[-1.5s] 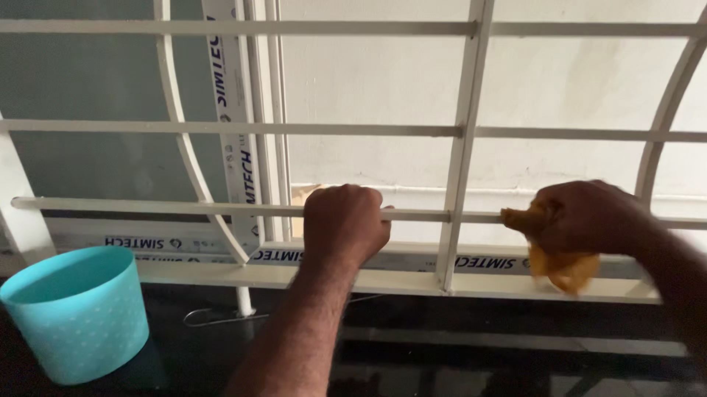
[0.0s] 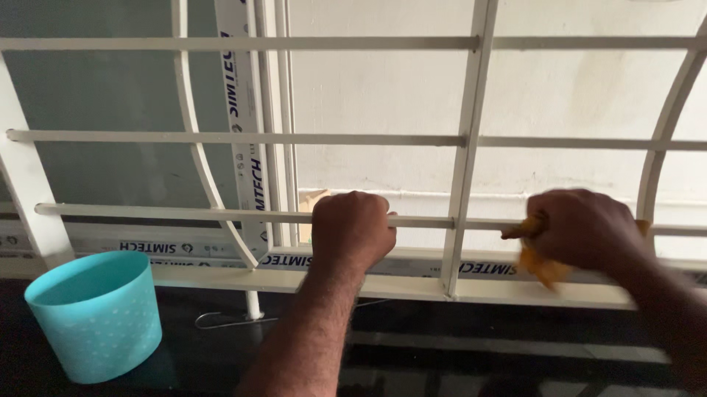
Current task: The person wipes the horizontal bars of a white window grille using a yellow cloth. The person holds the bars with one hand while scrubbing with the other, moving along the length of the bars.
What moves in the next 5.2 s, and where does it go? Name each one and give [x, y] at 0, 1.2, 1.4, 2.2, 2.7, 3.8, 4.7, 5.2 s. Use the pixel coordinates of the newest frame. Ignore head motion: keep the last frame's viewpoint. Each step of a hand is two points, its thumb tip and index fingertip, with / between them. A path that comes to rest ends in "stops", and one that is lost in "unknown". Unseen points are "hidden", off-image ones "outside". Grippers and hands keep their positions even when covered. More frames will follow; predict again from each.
yellow cloth: [544, 251] [548, 230] [531, 239] [576, 232] [508, 256] [522, 255] [485, 282] [427, 215]
left hand: [386, 221]/[375, 227] [383, 218]/[372, 226] [384, 223]/[376, 228] [380, 227]/[373, 227] [387, 211]/[376, 222] [449, 247]/[425, 193] [461, 271]/[475, 244] [430, 232]/[422, 185]
right hand: [521, 220]/[548, 235] [482, 230]/[491, 230] [480, 221]/[485, 223] [485, 215]/[490, 220] [490, 243]/[491, 241] [519, 264]/[515, 243] [570, 267]/[477, 206] [490, 258]/[526, 250]

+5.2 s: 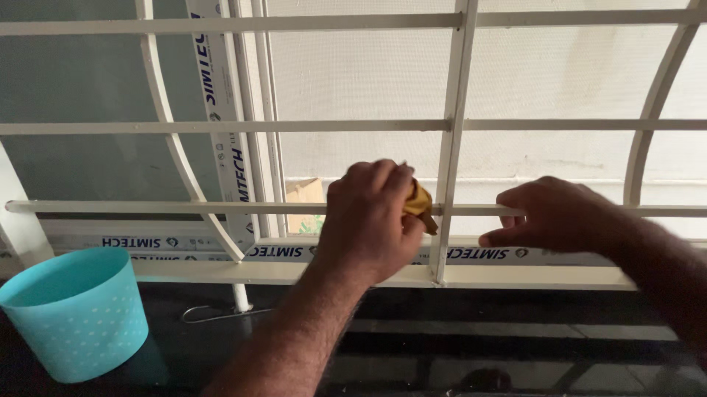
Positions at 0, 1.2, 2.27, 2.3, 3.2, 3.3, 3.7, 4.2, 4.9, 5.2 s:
yellow cloth: [415, 203] [401, 199] [394, 200] [395, 201] [387, 202] [386, 196] [384, 200] [382, 200] [387, 200] [381, 195]
left hand: [419, 220]/[410, 172] [409, 235]/[377, 210] [390, 211]/[372, 178] [390, 216]/[373, 179] [383, 222]/[364, 191] [384, 231]/[362, 201] [379, 228]/[360, 200] [374, 228]/[360, 198] [375, 227]/[358, 198] [382, 198]/[359, 172]
right hand: [481, 245]/[516, 236] [479, 223]/[511, 232] [480, 222]/[512, 230] [480, 222]/[513, 231] [477, 220]/[513, 230] [478, 222]/[513, 231] [479, 223]/[513, 231] [481, 223]/[514, 231] stops

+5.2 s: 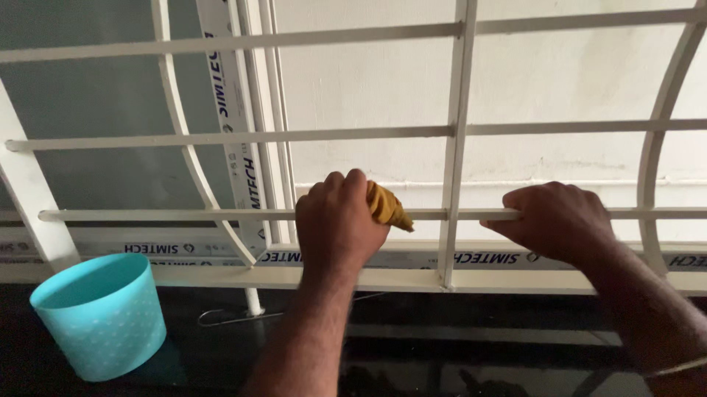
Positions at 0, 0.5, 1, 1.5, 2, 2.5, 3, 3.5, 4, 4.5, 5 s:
yellow cloth: [384, 206] [386, 208] [386, 211] [384, 206] [381, 210] [384, 216] [366, 242] [374, 253] [386, 228] [382, 227] [350, 230]
left hand: [386, 209]/[362, 184] [381, 229]/[362, 200] [385, 246]/[360, 217] [379, 229]/[361, 204] [380, 206]/[361, 190] [391, 222]/[361, 199] [381, 239]/[366, 205] [367, 250]/[366, 232] [375, 229]/[369, 220] [367, 216]/[371, 211] [361, 215]/[368, 185]

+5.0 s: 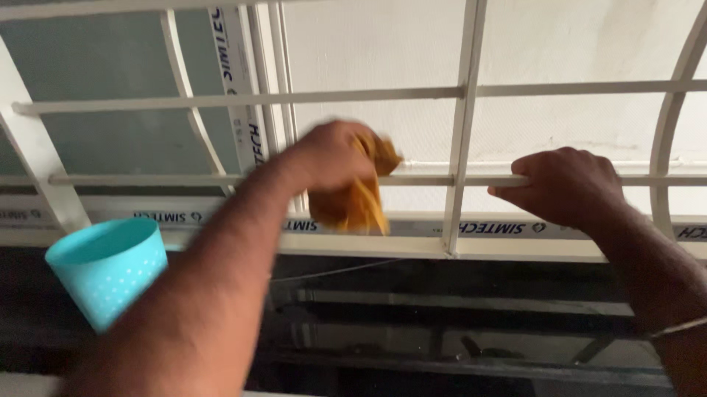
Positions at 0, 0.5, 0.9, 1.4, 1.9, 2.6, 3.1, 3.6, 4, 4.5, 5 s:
yellow cloth: [353, 192] [378, 184] [390, 176] [362, 177] [351, 179] [356, 178] [429, 171] [346, 169] [428, 175] [374, 167] [354, 175]
left hand: [365, 175]/[372, 147] [402, 199]/[363, 176] [439, 178]/[381, 172] [399, 170]/[344, 170] [383, 177]/[332, 170] [388, 175]/[339, 165] [467, 176]/[406, 170] [378, 158]/[330, 166] [460, 188]/[410, 171] [414, 159]/[360, 163] [386, 162]/[340, 161]

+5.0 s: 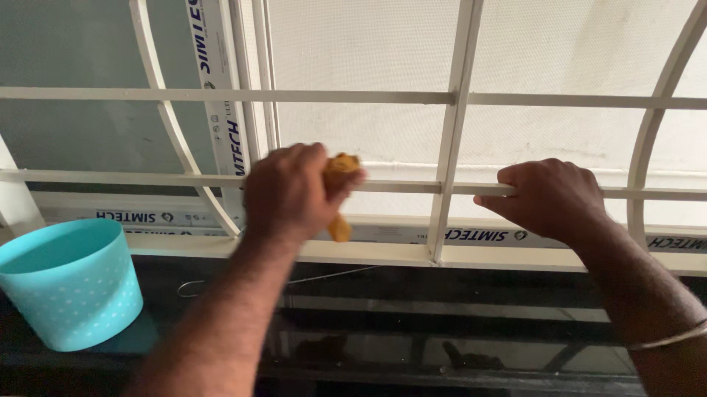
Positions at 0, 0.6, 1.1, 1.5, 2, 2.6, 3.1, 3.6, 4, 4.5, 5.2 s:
yellow cloth: [340, 183] [443, 179] [360, 174] [382, 188] [380, 176] [330, 185] [412, 184] [354, 182] [389, 184] [364, 194] [349, 198]
left hand: [374, 172]/[326, 168] [488, 181]/[432, 179] [393, 143]/[348, 170] [417, 184]/[366, 176] [424, 163]/[366, 182] [363, 164]/[310, 174] [452, 192]/[394, 174] [395, 168]/[342, 176] [421, 187]/[373, 171] [398, 160]/[351, 173] [382, 159]/[337, 170]

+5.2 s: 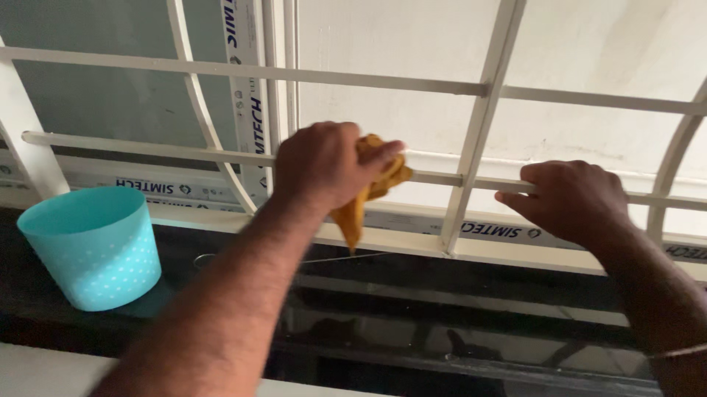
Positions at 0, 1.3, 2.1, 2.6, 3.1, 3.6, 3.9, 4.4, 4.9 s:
yellow cloth: [368, 185] [424, 190] [415, 203] [347, 197] [453, 209] [326, 192] [384, 200] [355, 197] [442, 210]
left hand: [405, 149]/[357, 156] [465, 157]/[403, 168] [461, 163]/[398, 161] [384, 167]/[337, 154] [500, 183]/[437, 165] [361, 164]/[312, 156] [430, 171]/[374, 160] [385, 172]/[337, 156] [489, 177]/[423, 167]

